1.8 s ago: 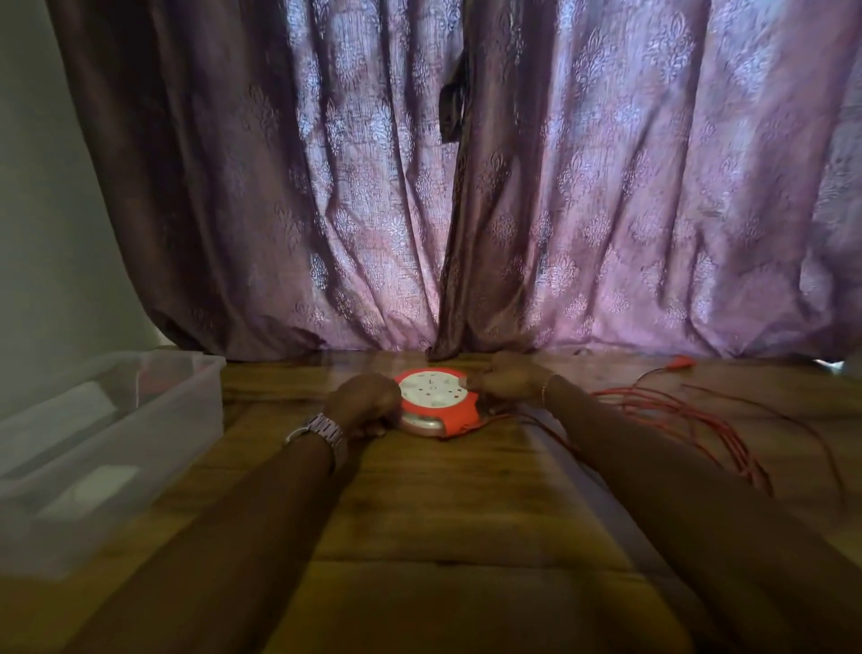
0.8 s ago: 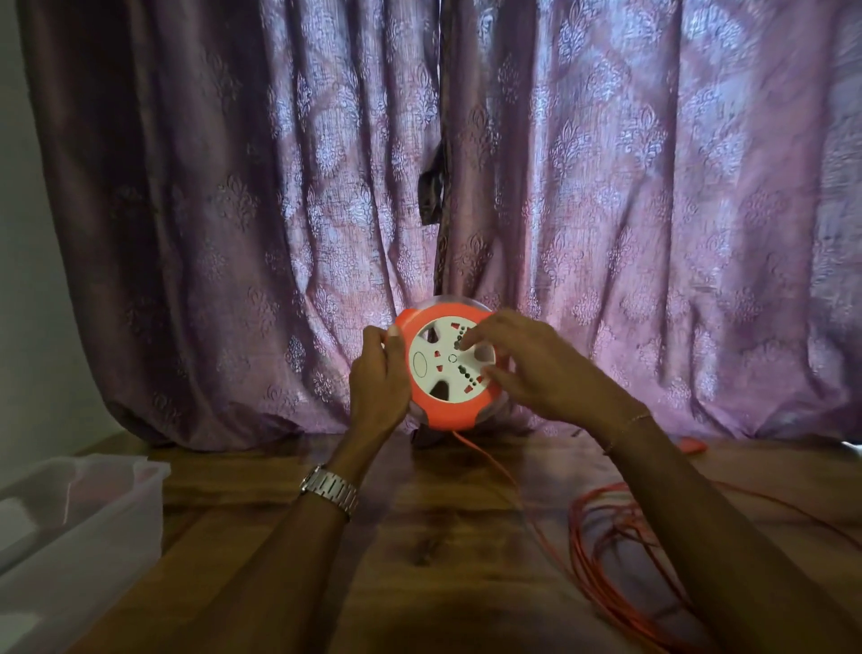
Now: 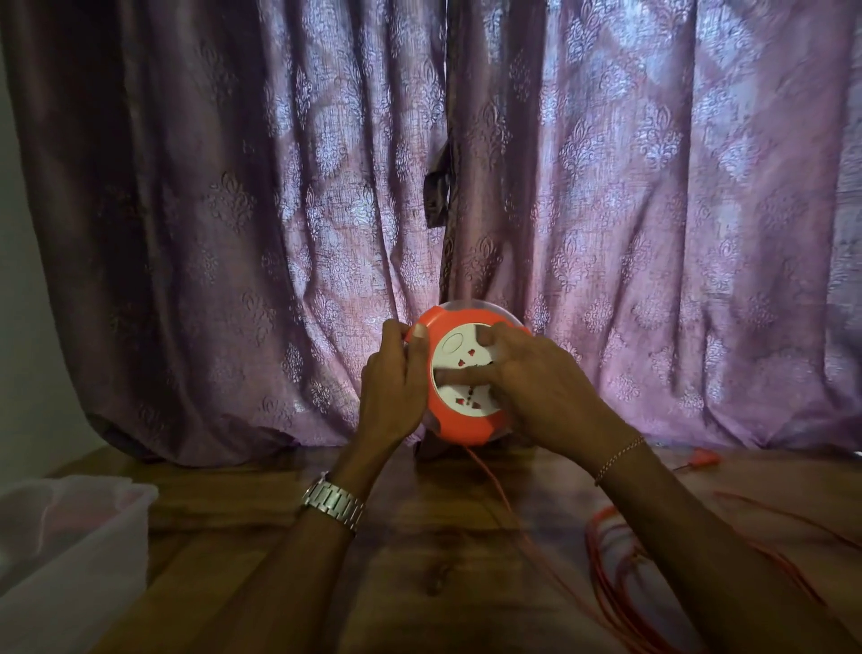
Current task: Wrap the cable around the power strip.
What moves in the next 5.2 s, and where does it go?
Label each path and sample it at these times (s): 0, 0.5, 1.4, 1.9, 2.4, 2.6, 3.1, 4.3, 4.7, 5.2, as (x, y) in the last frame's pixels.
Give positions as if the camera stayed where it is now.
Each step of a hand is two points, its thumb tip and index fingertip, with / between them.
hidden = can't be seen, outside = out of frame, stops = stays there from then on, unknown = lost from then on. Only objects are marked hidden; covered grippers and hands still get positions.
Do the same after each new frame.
round orange and white power strip reel with cable: (469, 371) (471, 361) (469, 357) (465, 352) (467, 351) (472, 350) (469, 350) stops
left hand: (419, 326)/(415, 343) (410, 316)/(410, 339) (410, 312)/(408, 333) (405, 308)/(403, 328) (406, 307)/(406, 327) (408, 307)/(409, 326) (408, 308)/(405, 328) (407, 309)/(408, 330) (410, 307)/(409, 327) (403, 305)/(402, 325)
right hand: (489, 418)/(445, 376) (451, 364)/(469, 318) (452, 379)/(454, 323) (496, 380)/(446, 363) (478, 378)/(442, 339) (446, 366)/(467, 312) (499, 385)/(440, 368) (496, 385)/(446, 369) (462, 378)/(456, 324) (499, 372)/(454, 366)

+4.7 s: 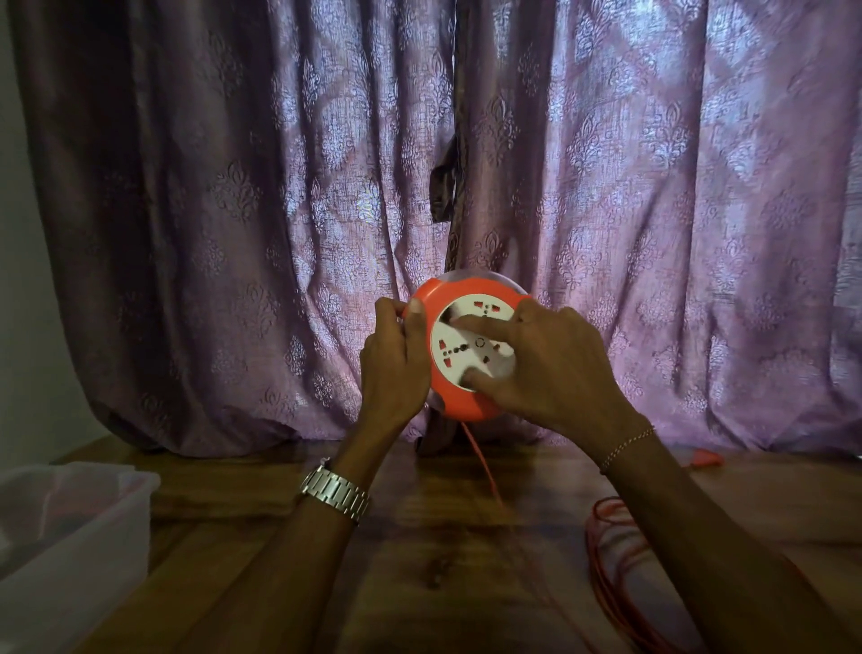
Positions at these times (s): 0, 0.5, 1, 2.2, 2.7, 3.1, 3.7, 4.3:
right hand: (466, 372)/(460, 318) (503, 367)/(458, 360) (488, 372)/(447, 337) (497, 373)/(449, 351) (464, 350)/(481, 307) (496, 375)/(452, 361) (453, 365)/(471, 308) (486, 385)/(454, 366)

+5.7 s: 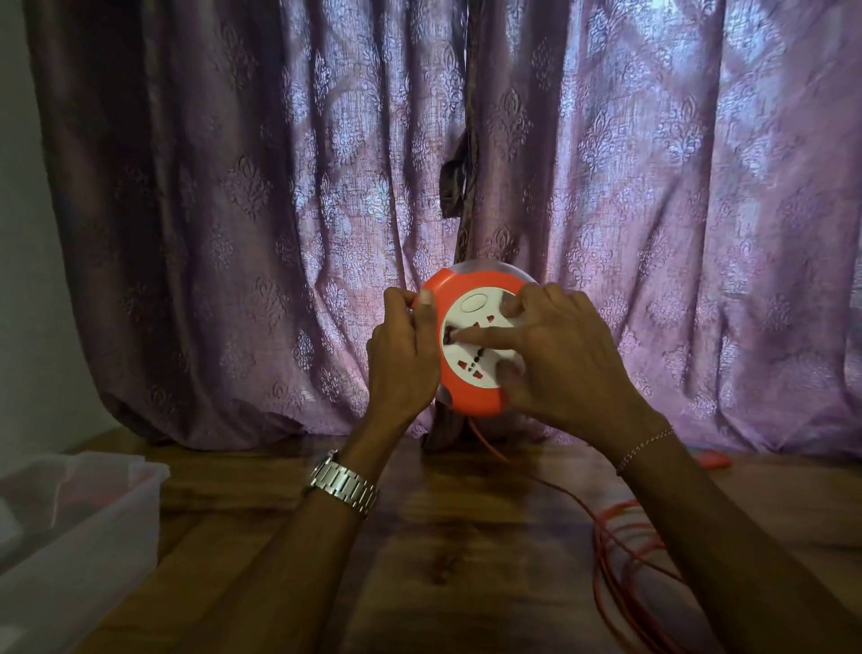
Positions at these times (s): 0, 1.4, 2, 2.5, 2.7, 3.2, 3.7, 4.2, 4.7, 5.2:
right hand: (499, 360)/(462, 328) (467, 348)/(486, 294) (512, 371)/(470, 357) (475, 367)/(481, 301) (490, 349)/(487, 319) (524, 364)/(471, 361) (469, 357)/(482, 292) (511, 366)/(469, 362) (468, 352)/(489, 295) (522, 349)/(470, 330)

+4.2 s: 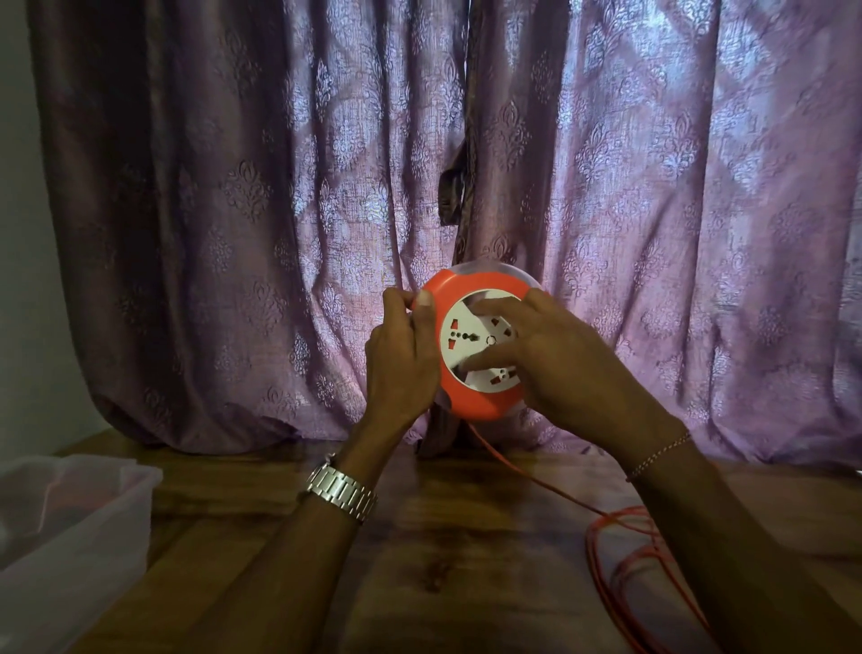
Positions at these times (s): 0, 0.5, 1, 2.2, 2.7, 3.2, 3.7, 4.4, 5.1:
right hand: (507, 374)/(466, 369) (466, 359)/(486, 303) (518, 357)/(467, 337) (502, 343)/(476, 342) (499, 362)/(456, 335) (484, 341)/(487, 315) (505, 355)/(457, 347) (519, 353)/(482, 341) (471, 367)/(478, 312)

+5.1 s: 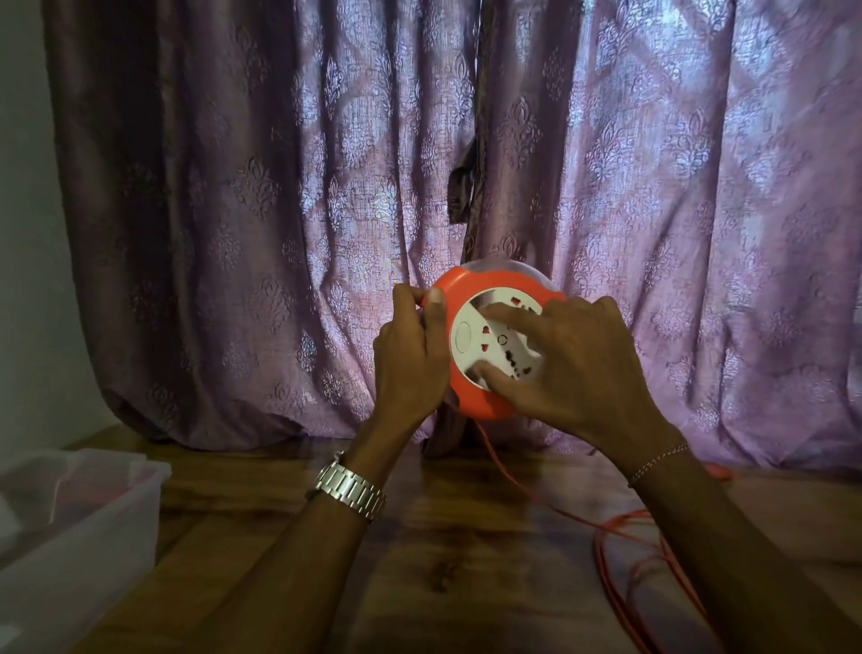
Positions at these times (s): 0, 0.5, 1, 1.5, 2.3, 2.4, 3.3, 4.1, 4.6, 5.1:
right hand: (480, 366)/(488, 310) (514, 376)/(482, 364) (516, 361)/(469, 337) (494, 340)/(505, 305) (490, 372)/(482, 317) (476, 355)/(497, 300) (529, 361)/(472, 339) (525, 359)/(481, 366) (494, 362)/(485, 306) (530, 353)/(490, 360)

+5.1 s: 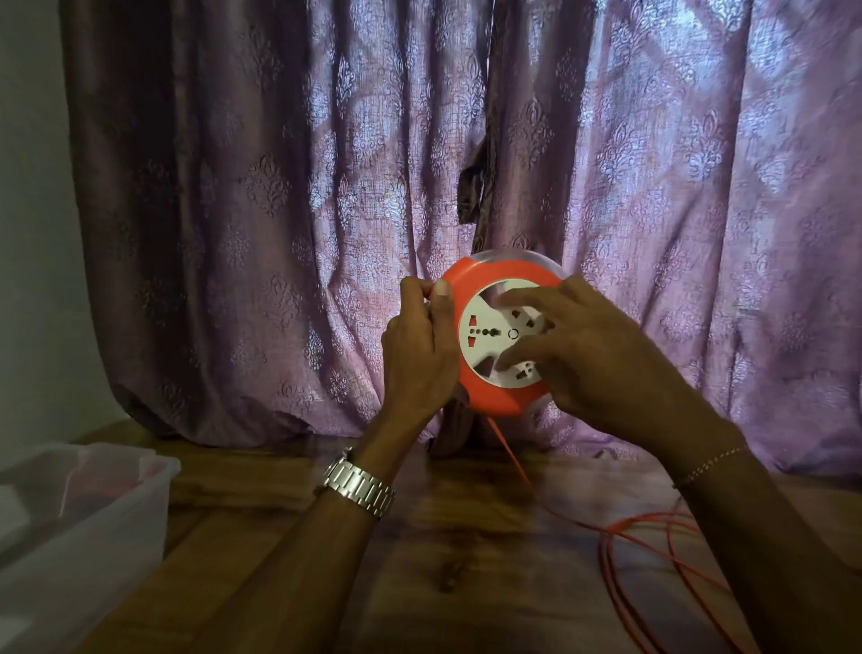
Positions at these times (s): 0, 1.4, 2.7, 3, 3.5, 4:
right hand: (542, 354)/(502, 361) (540, 357)/(488, 354) (541, 356)/(489, 358) (534, 360)/(485, 340) (500, 341)/(517, 299) (532, 351)/(488, 349)

